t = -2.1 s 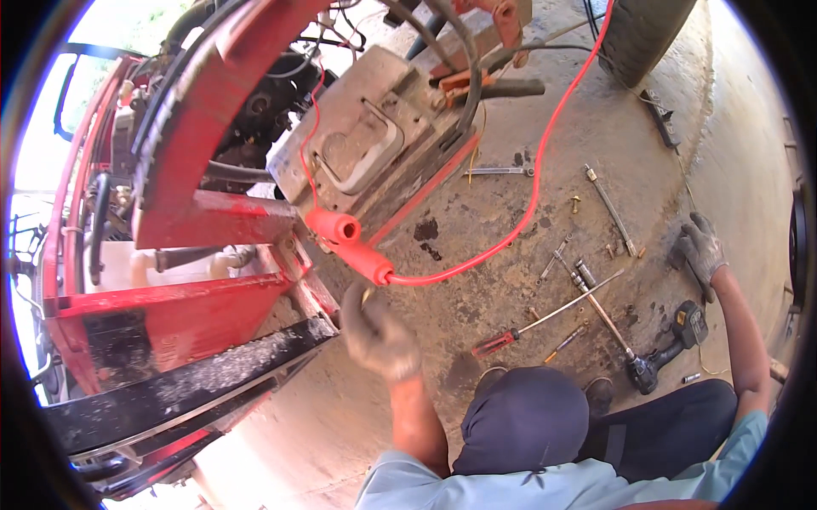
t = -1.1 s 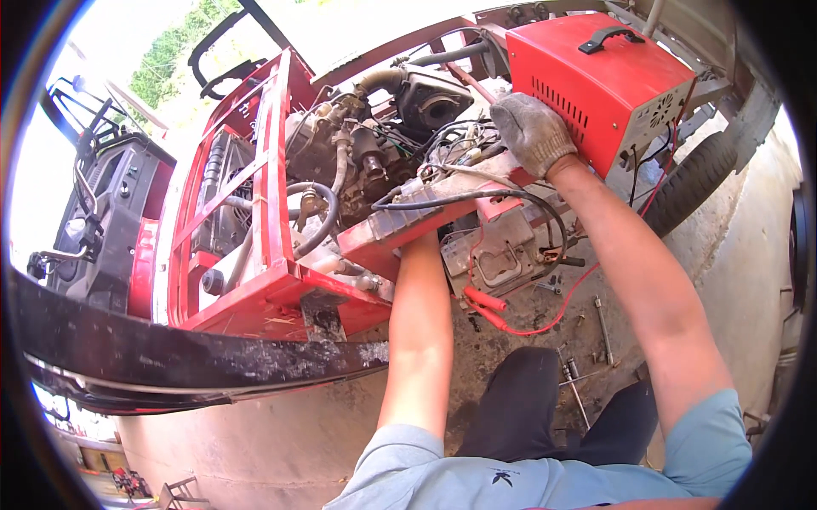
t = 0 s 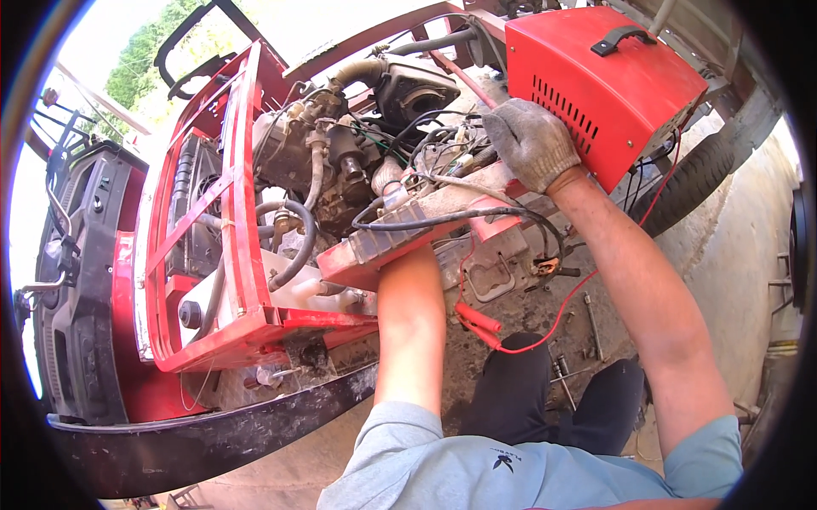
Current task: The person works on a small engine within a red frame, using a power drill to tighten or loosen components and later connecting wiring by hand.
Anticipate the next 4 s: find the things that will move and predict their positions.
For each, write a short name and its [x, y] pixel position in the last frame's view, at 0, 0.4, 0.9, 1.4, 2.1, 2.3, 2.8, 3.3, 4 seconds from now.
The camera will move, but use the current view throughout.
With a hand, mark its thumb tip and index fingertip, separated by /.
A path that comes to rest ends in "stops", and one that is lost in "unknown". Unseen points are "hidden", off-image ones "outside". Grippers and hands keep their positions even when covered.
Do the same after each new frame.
long red-handled screwdriver: [567, 390] [567, 390] [567, 390] [567, 390] [530, 369] [496, 358] [502, 388] stops
socket with thin bit: [557, 363] [557, 363] [557, 363] [557, 363] [553, 366] [541, 366] [537, 375] [540, 377] [546, 381]
left hand: [404, 165]/[398, 169] [396, 159]/[391, 160] [389, 207]/[384, 186] [456, 349]/[456, 330] [515, 374]/[510, 371] [485, 365]/[478, 362] [522, 374]/[530, 357] [522, 378]/[534, 370] [504, 368]/[510, 362]
right hand: [489, 117]/[504, 125] [491, 121]/[504, 128] [443, 112]/[449, 107] [653, 362]/[654, 349] [555, 389]/[559, 379] [548, 381]/[550, 373] [542, 388]/[542, 381] [535, 404]/[537, 397] [575, 424]/[574, 412]

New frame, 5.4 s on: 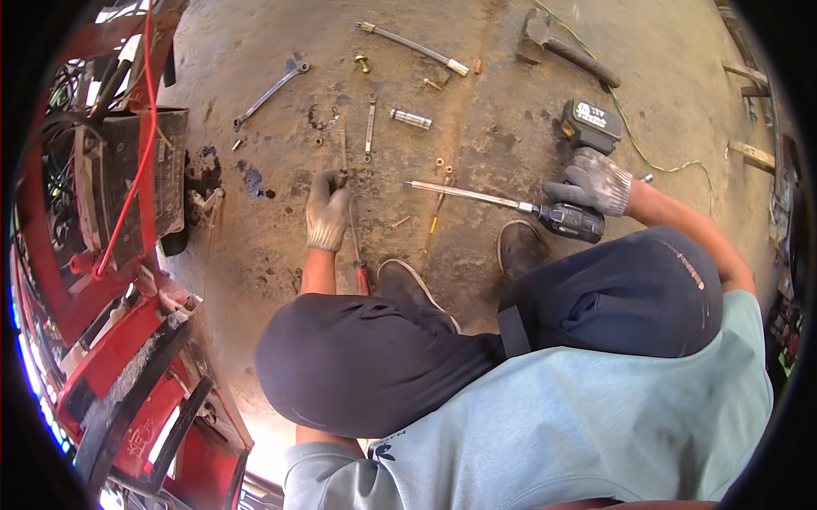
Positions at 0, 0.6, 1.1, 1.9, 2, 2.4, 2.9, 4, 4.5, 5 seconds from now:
cordless impact driver with extension bar: [574, 210] [576, 186] [573, 179] [486, 215] [457, 266] [376, 322] [295, 296] [184, 303] stops
socket with thin bit: [340, 180] [314, 173] hidden hidden hidden [116, 309] [103, 272] hidden hidden hidden
left hand: [349, 185]/[347, 175] [317, 182]/[315, 164] [252, 208]/[254, 185] [206, 282]/[194, 274] [176, 286]/[165, 286] [140, 273]/[126, 278] [131, 267]/[130, 250] [123, 251]/[134, 245] [134, 254]/[140, 245] [147, 256]/[148, 247]
right hand: [578, 193]/[554, 185] [552, 192]/[526, 153] [518, 203]/[516, 180] [456, 251]/[423, 230] [427, 280]/[386, 259] [359, 323]/[338, 289] [300, 298]/[278, 266] [208, 299]/[190, 270] [213, 297]/[193, 266] [207, 293]/[197, 269]

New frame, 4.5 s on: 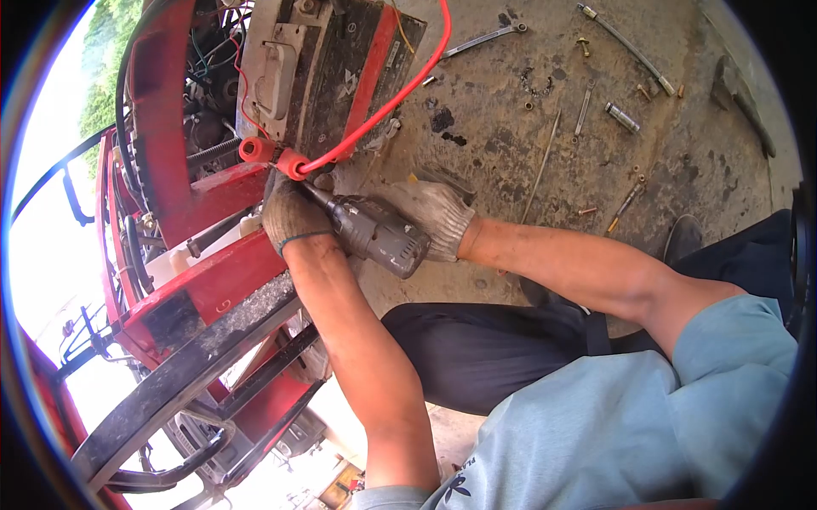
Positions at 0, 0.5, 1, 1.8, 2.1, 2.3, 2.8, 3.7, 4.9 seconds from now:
cordless impact driver with extension bar: [377, 232] [370, 228] [367, 226] [369, 247] [353, 251] [351, 249] [342, 250] [327, 241] [332, 187]
socket with thin bit: hidden hidden hidden [231, 146] [222, 150] [218, 149] [217, 142] [212, 129] hidden
left hand: [290, 166]/[300, 158] [308, 171]/[308, 162] [304, 165]/[302, 158] [276, 174]/[291, 171] [264, 176]/[274, 174] [259, 175]/[270, 172] [256, 173]/[268, 172] [253, 174]/[270, 169] [252, 151]/[268, 131]
right hand: [391, 234]/[376, 195] [385, 228]/[380, 200] [383, 228]/[370, 191] [382, 236]/[371, 205] [367, 241]/[352, 208] [367, 238]/[348, 206] [358, 244]/[352, 214] [347, 235]/[340, 200] [340, 221]/[328, 192]

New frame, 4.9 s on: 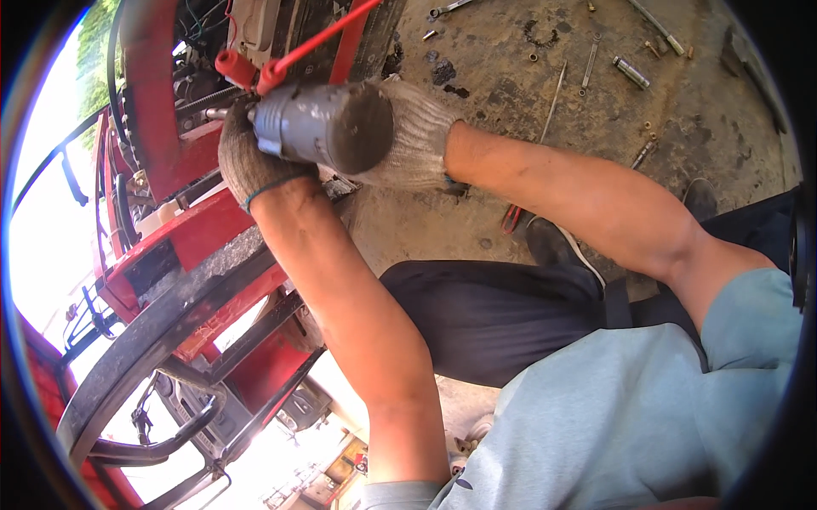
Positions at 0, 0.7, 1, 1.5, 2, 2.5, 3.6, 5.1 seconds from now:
cordless impact driver with extension bar: [319, 126] [321, 132] [311, 136] [292, 141] [286, 155] [287, 143] [631, 157] [783, 192]
socket with thin bit: hidden hidden hidden hidden hidden hidden [237, 141] [666, 72]
left hand: [239, 101]/[256, 80] [238, 102]/[258, 86] [226, 107]/[251, 87] [220, 111]/[239, 89] [217, 114]/[238, 96] [217, 106]/[240, 94] [420, 109]/[449, 104] [661, 38]/[669, 55]
right hand: [327, 160]/[315, 133] [324, 162]/[313, 136] [324, 168]/[315, 141] [316, 163]/[308, 143] [313, 169]/[305, 140] [310, 170]/[304, 146] [611, 135]/[548, 95] [676, 74]/[670, 76]

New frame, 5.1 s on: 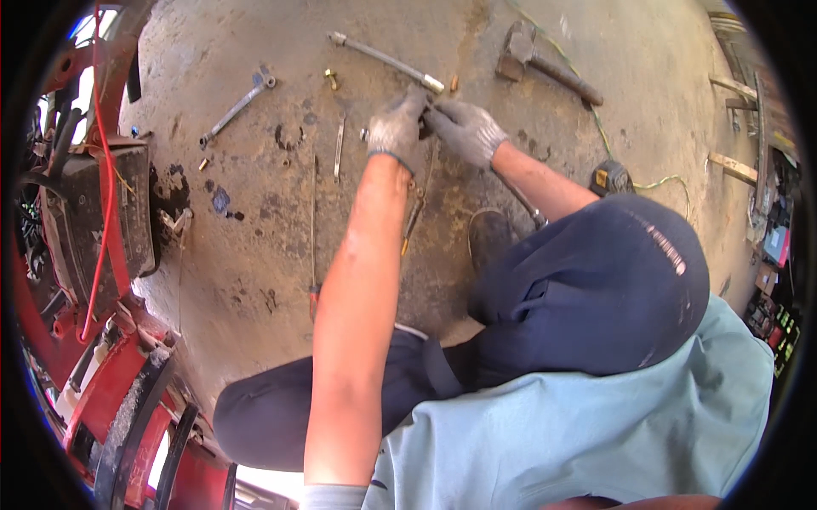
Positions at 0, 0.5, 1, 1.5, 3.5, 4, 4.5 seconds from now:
small silver wrench: [340, 149] [340, 149] [337, 163] [122, 400] [92, 235] hidden hidden
socket with thin bit: [425, 120] [446, 115] [344, 175] [113, 403] hidden hidden hidden
left hand: [413, 86]/[427, 99] [295, 145]/[284, 143] [341, 182]/[336, 178] [138, 402]/[145, 377] [99, 241]/[104, 231] [128, 268]/[134, 254] [158, 251]/[167, 252]
right hand: [435, 119]/[435, 119] [459, 107]/[459, 97] [384, 91]/[367, 81] [118, 439]/[119, 392] unknown

